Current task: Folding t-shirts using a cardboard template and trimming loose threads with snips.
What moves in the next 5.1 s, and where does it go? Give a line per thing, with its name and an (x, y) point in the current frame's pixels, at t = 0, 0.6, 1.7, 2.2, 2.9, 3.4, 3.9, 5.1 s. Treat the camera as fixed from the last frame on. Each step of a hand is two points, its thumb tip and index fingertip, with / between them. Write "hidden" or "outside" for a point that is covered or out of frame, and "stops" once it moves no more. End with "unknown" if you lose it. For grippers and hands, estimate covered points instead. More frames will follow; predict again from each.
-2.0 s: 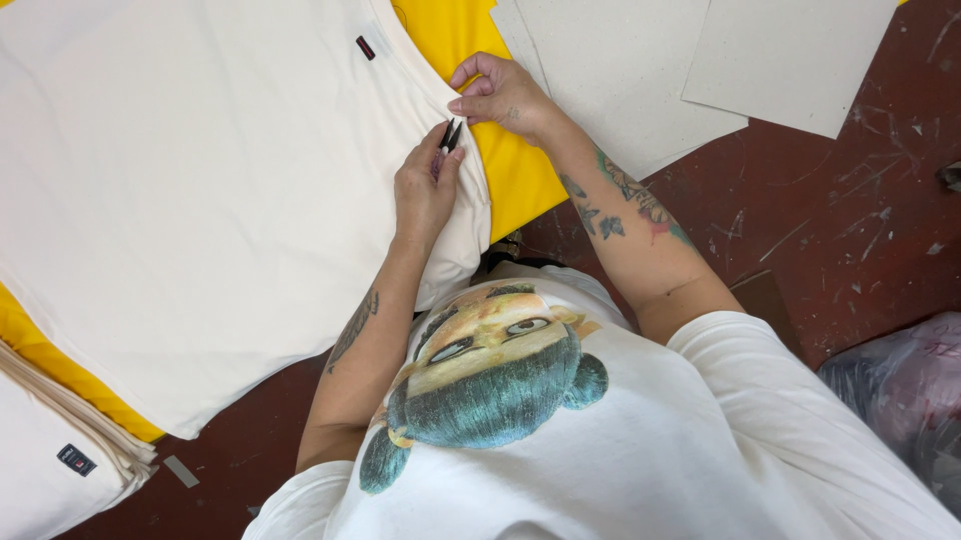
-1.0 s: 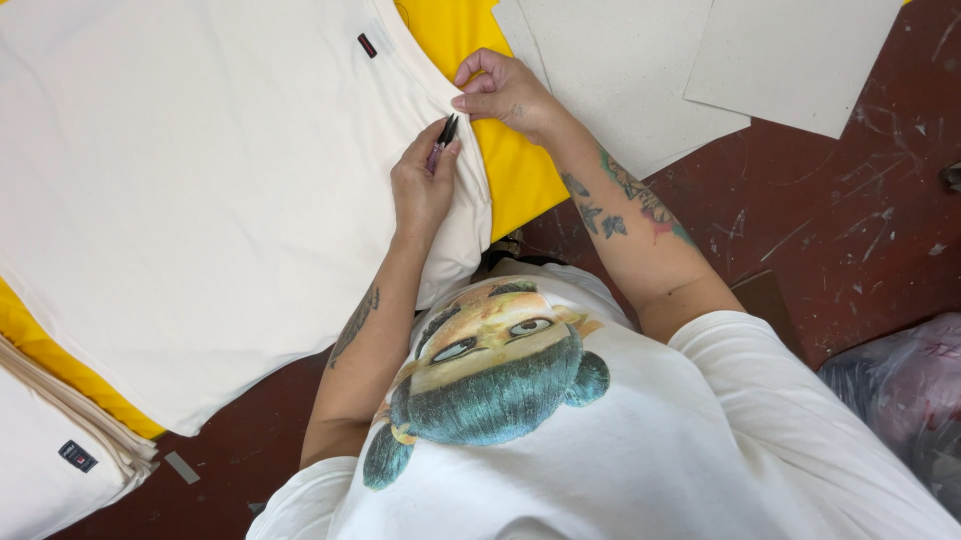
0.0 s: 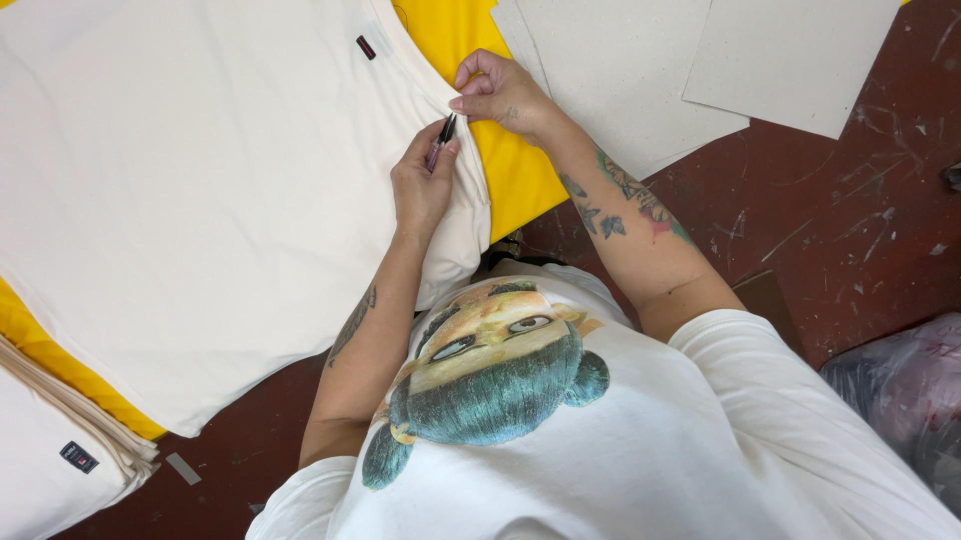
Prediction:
left hand: (454, 143)/(446, 123) (448, 130)/(431, 112) (479, 150)/(465, 135) (455, 137)/(436, 115) (444, 130)/(436, 114) (457, 142)/(446, 130) (463, 149)/(457, 137) (453, 138)/(446, 128)

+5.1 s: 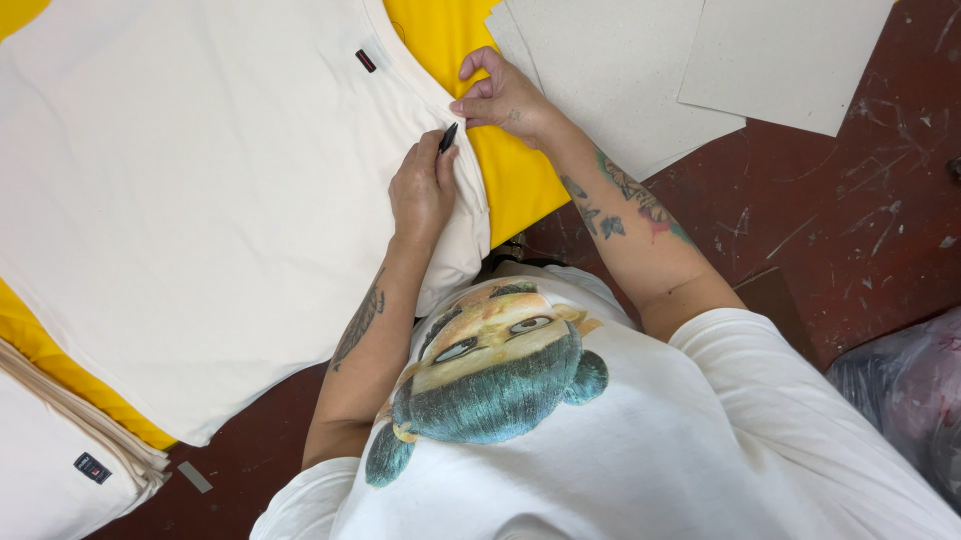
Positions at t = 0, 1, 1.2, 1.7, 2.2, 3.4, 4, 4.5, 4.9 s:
cream t-shirt: (237, 195) (236, 193) (237, 194) (239, 197) (239, 194) (218, 161) (218, 161) (249, 172) (244, 184)
pink thread snips: (444, 145) (471, 162) (442, 145) (440, 148) (439, 147) (342, 53) (394, 117) (435, 167) (456, 165)
left hand: (450, 149)/(443, 138) (466, 168)/(466, 158) (457, 154)/(443, 133) (443, 155)/(438, 131) (444, 153)/(438, 129) (345, 56)/(348, 31) outside (438, 163)/(435, 131) (481, 191)/(474, 148)
right hand: (450, 107)/(462, 81) (452, 105)/(464, 77) (450, 115)/(451, 79) (456, 126)/(453, 86) (457, 123)/(457, 87) (427, 160)/(411, 116) (467, 226)/(510, 179) (494, 278)/(493, 275) (472, 295)/(474, 274)

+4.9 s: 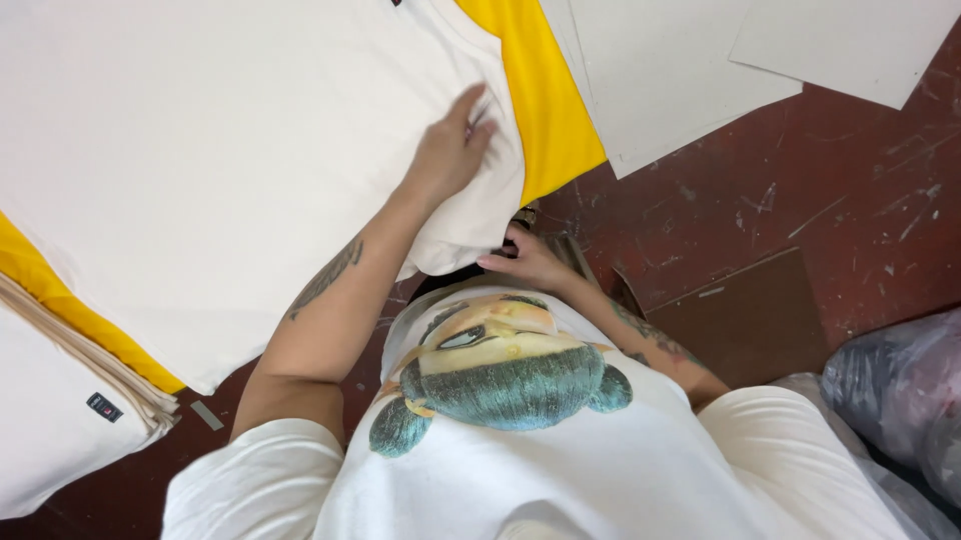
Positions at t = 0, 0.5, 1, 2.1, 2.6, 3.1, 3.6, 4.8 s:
cream t-shirt: (248, 127) (257, 188) (248, 242) (266, 227) (299, 192) (273, 175) (242, 137) (242, 137)
pink thread snips: (475, 117) (586, 27) stops
grey cardboard sheet: (841, 30) (841, 30) (841, 30) (841, 30) (841, 30) (841, 30) (841, 30) outside
left hand: (500, 146)/(495, 98) (507, 87)/(495, 82) (297, 318)/(284, 299) (371, 258)/(373, 248) (385, 288)/(356, 265) (172, 410)/(177, 401) (162, 379)/(149, 366) (243, 246)/(240, 225)
right hand: (483, 258)/(487, 236) (488, 278)/(480, 261) (452, 200)/(458, 149) (447, 170)/(433, 176) (440, 167)/(426, 142) (541, 235)/(519, 222) (397, 247)/(395, 190) (848, 14)/(934, 33)

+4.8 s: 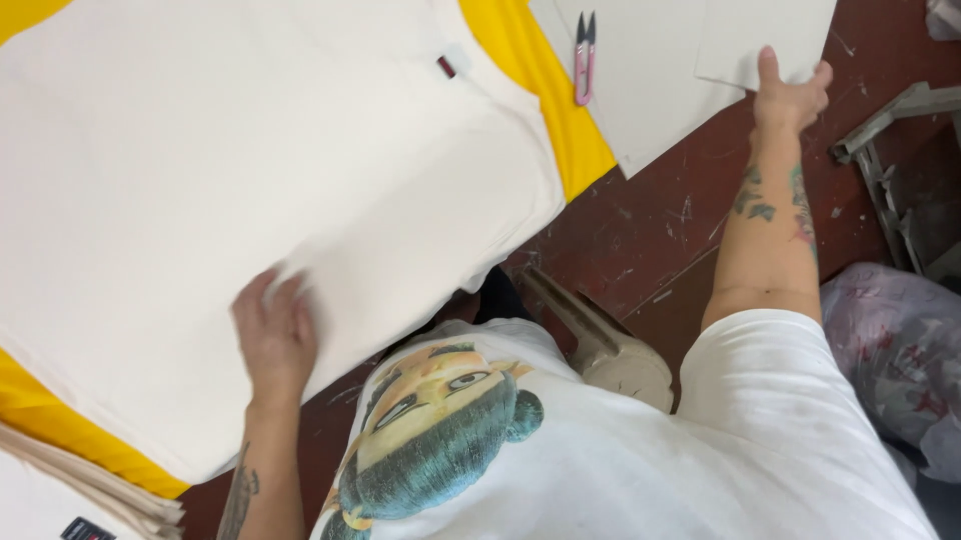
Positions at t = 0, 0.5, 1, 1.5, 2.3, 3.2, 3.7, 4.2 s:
cream t-shirt: (278, 195) (278, 195) (278, 195) (278, 195) (339, 163) (414, 114) stops
grey cardboard sheet: (763, 30) outside (461, 140) (435, 155) (449, 86) (445, 68) (438, 75) (455, 79)
left hand: (297, 300)/(295, 277) (441, 230)/(438, 208) (377, 124)/(335, 101) (407, 65)/(398, 69) (376, 29)/(381, 22) outside (344, 2)/(339, 8) (371, 33)/(379, 20)
right hand: (763, 52)/(819, 61) (897, 31)/(875, 4) (474, 260)/(463, 242) (429, 256)/(412, 231) (507, 154)/(512, 148) (549, 165)/(554, 150) (622, 125)/(620, 122) (436, 149)/(442, 123)

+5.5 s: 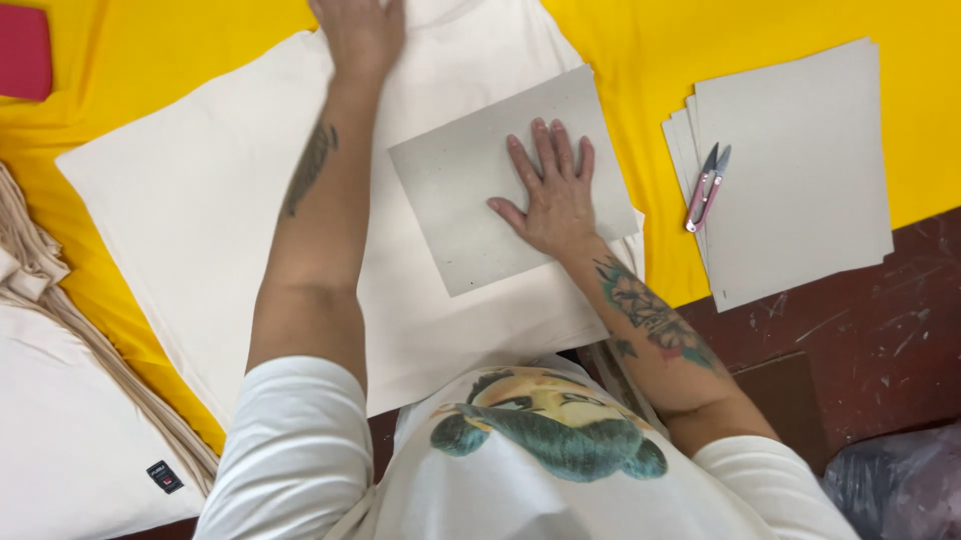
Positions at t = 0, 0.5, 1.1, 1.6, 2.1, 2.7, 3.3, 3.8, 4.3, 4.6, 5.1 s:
cream t-shirt: hidden hidden (320, 268) (301, 330) (255, 348) (250, 399) (278, 343) (252, 392) (327, 406) (417, 416) (473, 398)
right hand: (493, 199)/(511, 136) (492, 199)/(512, 134) (531, 168)/(561, 116) (546, 164)/(540, 145) (544, 179)/(521, 156) (531, 179)/(534, 160) (529, 166)/(546, 145) (530, 166)/(550, 147) (568, 152)/(562, 142) (566, 149)/(566, 146) (555, 155)/(562, 152)

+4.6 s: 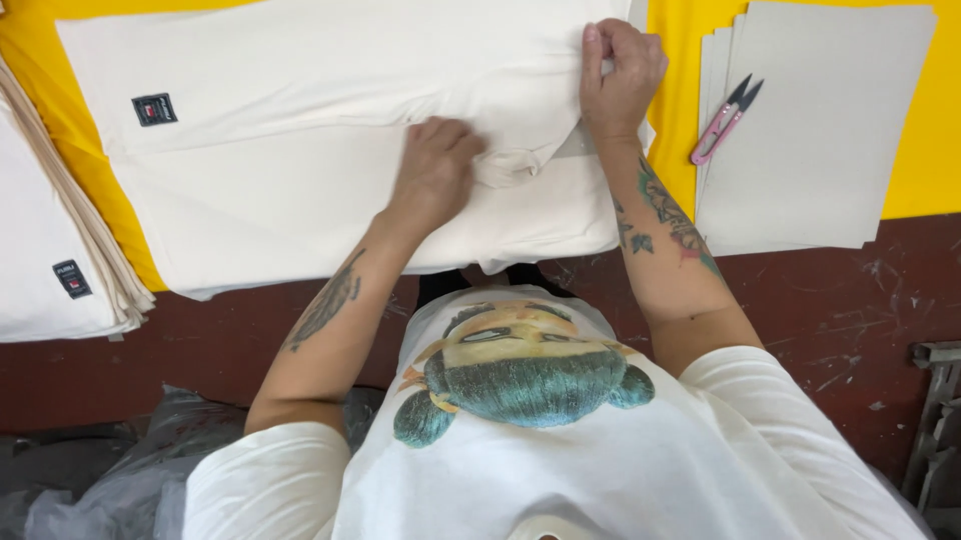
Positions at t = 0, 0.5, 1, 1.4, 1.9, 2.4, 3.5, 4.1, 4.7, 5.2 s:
cream t-shirt: (368, 143) (376, 147) (359, 157) (351, 158) (375, 143) (385, 142) (372, 100) (324, 92) (309, 83) (329, 86)
left hand: (459, 159)/(477, 149) (527, 215)/(536, 213) (454, 174)/(467, 168) (518, 185)/(524, 176) (518, 205)/(523, 200) (527, 287)/(516, 280) (468, 124)/(450, 78) (58, 89)/(55, 89) (97, 148)/(72, 142) (74, 75)/(67, 35)
right hand: (595, 29)/(594, 33) (582, 31)/(589, 37) (574, 37)/(598, 35) (568, 45)/(592, 37) (587, 46)/(584, 30) (572, 77)/(586, 48) (580, 57)/(586, 43) (593, 34)/(599, 48) (596, 39)/(605, 49) (599, 37)/(607, 45)

